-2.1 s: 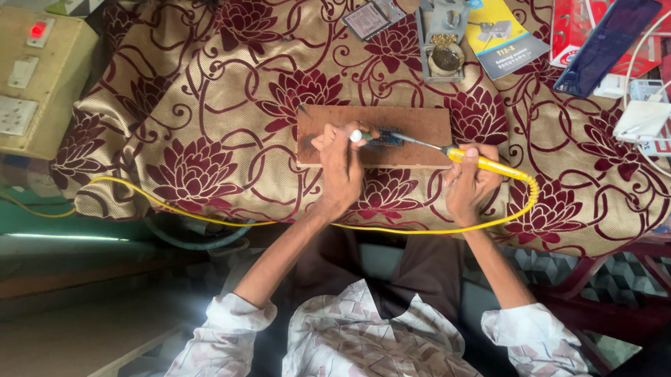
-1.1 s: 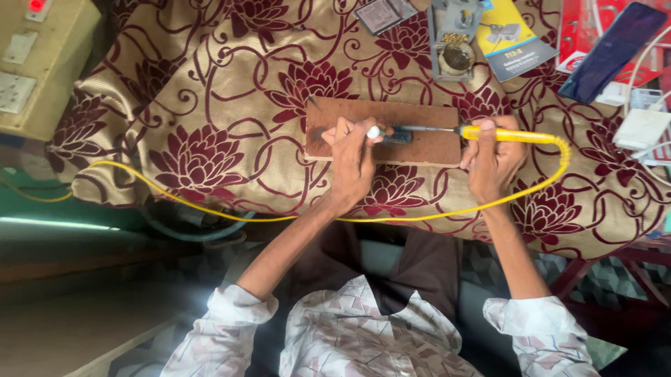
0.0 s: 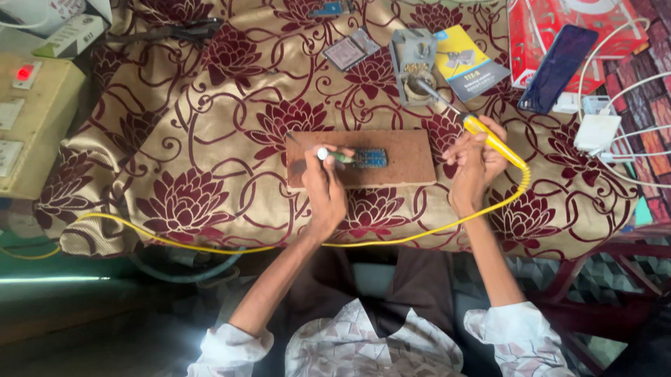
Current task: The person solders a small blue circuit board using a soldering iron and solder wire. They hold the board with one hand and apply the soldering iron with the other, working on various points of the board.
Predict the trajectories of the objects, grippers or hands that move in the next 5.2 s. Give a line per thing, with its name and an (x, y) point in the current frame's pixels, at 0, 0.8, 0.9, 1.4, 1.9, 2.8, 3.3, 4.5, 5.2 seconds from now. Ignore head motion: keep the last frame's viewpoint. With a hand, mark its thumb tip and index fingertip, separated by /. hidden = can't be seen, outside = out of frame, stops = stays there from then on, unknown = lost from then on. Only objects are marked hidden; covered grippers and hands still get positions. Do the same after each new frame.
yellow soldering iron: (473, 125) (450, 170) (450, 169) (449, 171) (454, 170) (446, 176) (445, 182) (443, 183) (446, 172)
green screwdriver with white cap: (335, 156) (340, 160) (339, 158) (336, 155) (320, 150) (341, 160) (343, 164) (346, 164) (353, 163)
left hand: (329, 155)/(333, 150) (332, 158)/(339, 153) (332, 155)/(338, 152) (328, 154)/(336, 151) (314, 149)/(320, 146) (334, 158)/(343, 153) (335, 162)/(345, 157) (337, 165)/(347, 155) (344, 164)/(354, 156)
right hand: (482, 130)/(481, 118) (474, 165)/(454, 164) (474, 164)/(456, 163) (473, 156)/(454, 161) (482, 156)/(465, 159) (470, 162)/(455, 168) (470, 173)/(456, 176) (463, 172)/(454, 178) (462, 160)/(454, 171)

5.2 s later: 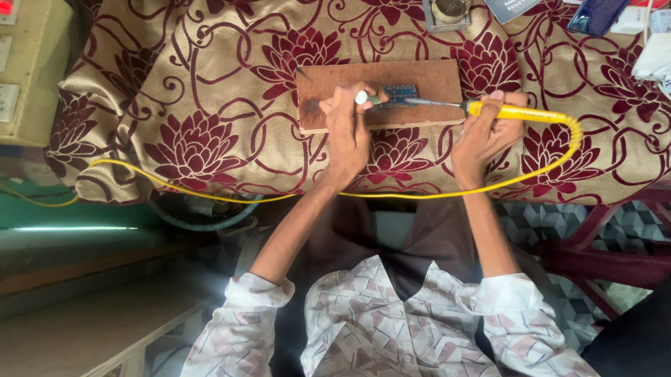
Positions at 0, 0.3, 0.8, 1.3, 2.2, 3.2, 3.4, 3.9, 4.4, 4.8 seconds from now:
yellow soldering iron: (476, 108) (477, 97) (473, 86) (459, 62) (462, 52) (532, 46) (524, 22) (508, 11) (531, 76) (488, 105)
right hand: (496, 93)/(486, 106) (497, 76)/(487, 93) (486, 65)/(482, 81) (455, 47)/(460, 65) (454, 36)/(455, 51) (540, 38)/(538, 29) (527, 9)/outside outside (576, 69)/(531, 85) (519, 95)/(491, 95)

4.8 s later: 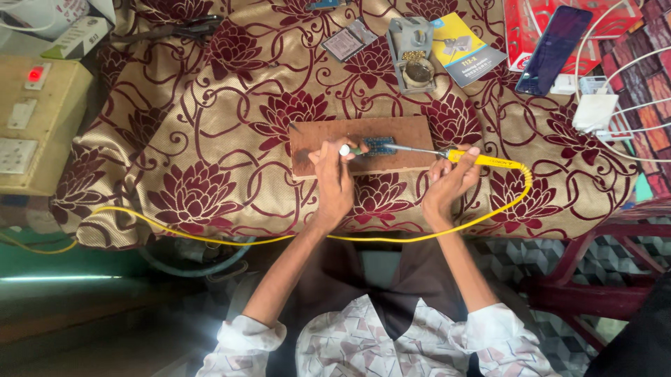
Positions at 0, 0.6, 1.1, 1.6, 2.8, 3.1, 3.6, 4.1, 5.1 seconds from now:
yellow soldering iron: (456, 156) (452, 150) (449, 151) (450, 151) (455, 154) (453, 154) (448, 152) (443, 133) (426, 111)
right hand: (481, 148)/(458, 147) (480, 139)/(458, 141) (474, 140)/(455, 142) (474, 138)/(457, 140) (483, 143)/(465, 144) (478, 143)/(460, 147) (464, 140)/(450, 148) (453, 116)/(444, 130) (421, 99)/(419, 109)

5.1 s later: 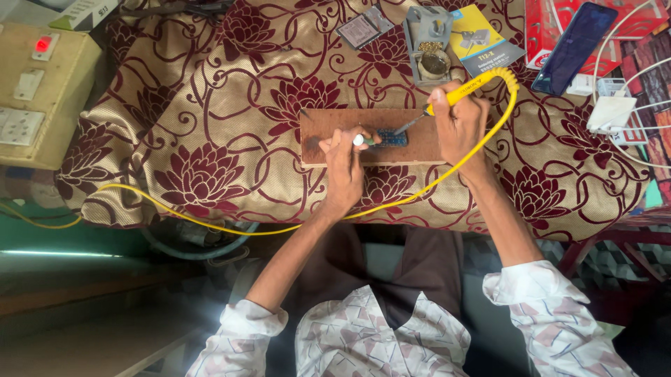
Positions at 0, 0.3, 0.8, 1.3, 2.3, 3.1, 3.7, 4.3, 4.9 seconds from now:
yellow soldering iron: (440, 104) (427, 96) (418, 88) (491, 123) (544, 197) (588, 205) (550, 187) (467, 183) (516, 213)
green screwdriver with white cap: (366, 141) (365, 141) (365, 141) (359, 140) (352, 149) (349, 152) (348, 152) (353, 152) (349, 156)
left hand: (357, 142)/(368, 135) (358, 140)/(368, 135) (357, 142)/(367, 136) (350, 144)/(360, 136) (341, 153)/(353, 142) (339, 155)/(350, 146) stops
right hand: (436, 91)/(433, 101) (418, 88)/(418, 97) (401, 91)/(403, 94) (488, 125)/(494, 112) (617, 195)/(548, 139) (638, 230)/(596, 184) (572, 206)/(562, 173) (464, 204)/(463, 180) (479, 228)/(494, 217)

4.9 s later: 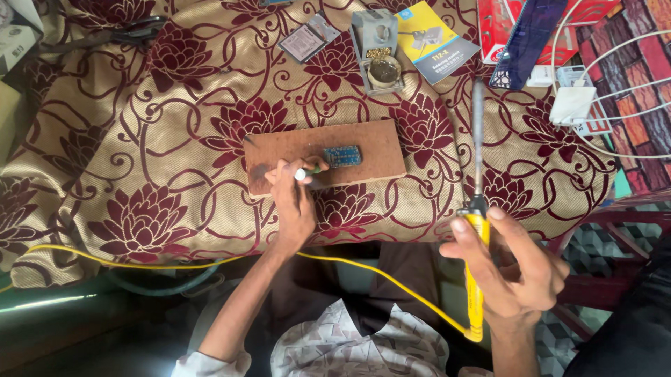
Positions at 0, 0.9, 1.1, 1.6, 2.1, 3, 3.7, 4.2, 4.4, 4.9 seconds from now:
yellow soldering iron: (476, 224) (500, 242) (498, 230) (465, 179) (450, 168) (429, 154) (423, 151) (429, 151) (429, 147) (409, 156)
right hand: (442, 241)/(454, 231) (464, 260)/(483, 251) (490, 255)/(500, 231) (483, 181)/(478, 170) (461, 172)/(463, 163) (450, 149)/(439, 148) (423, 155)/(434, 146) (421, 152)/(432, 138) (421, 150)/(432, 135) (403, 159)/(411, 143)

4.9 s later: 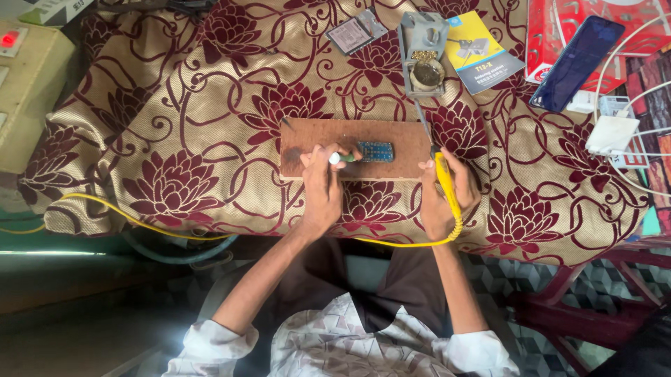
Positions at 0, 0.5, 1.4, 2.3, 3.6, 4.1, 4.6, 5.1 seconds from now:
yellow soldering iron: (439, 162) (452, 154) (458, 157) (445, 165) (470, 189) (453, 192) (450, 186) (456, 183)
green screwdriver with white cap: (344, 158) (345, 158) (343, 160) (345, 158) (345, 170) (342, 172) (344, 166) (348, 164)
left hand: (335, 158)/(347, 151) (337, 157)/(348, 152) (335, 163)/(345, 154) (336, 161)/(345, 152) (339, 168)/(345, 163) (335, 172)/(343, 164) (337, 164)/(346, 160) (339, 163)/(348, 156)
right hand: (432, 164)/(444, 149) (448, 157)/(458, 144) (457, 158)/(459, 150) (438, 162)/(445, 151) (482, 191)/(470, 178) (460, 195)/(451, 183) (458, 183)/(447, 179) (468, 181)/(456, 175)

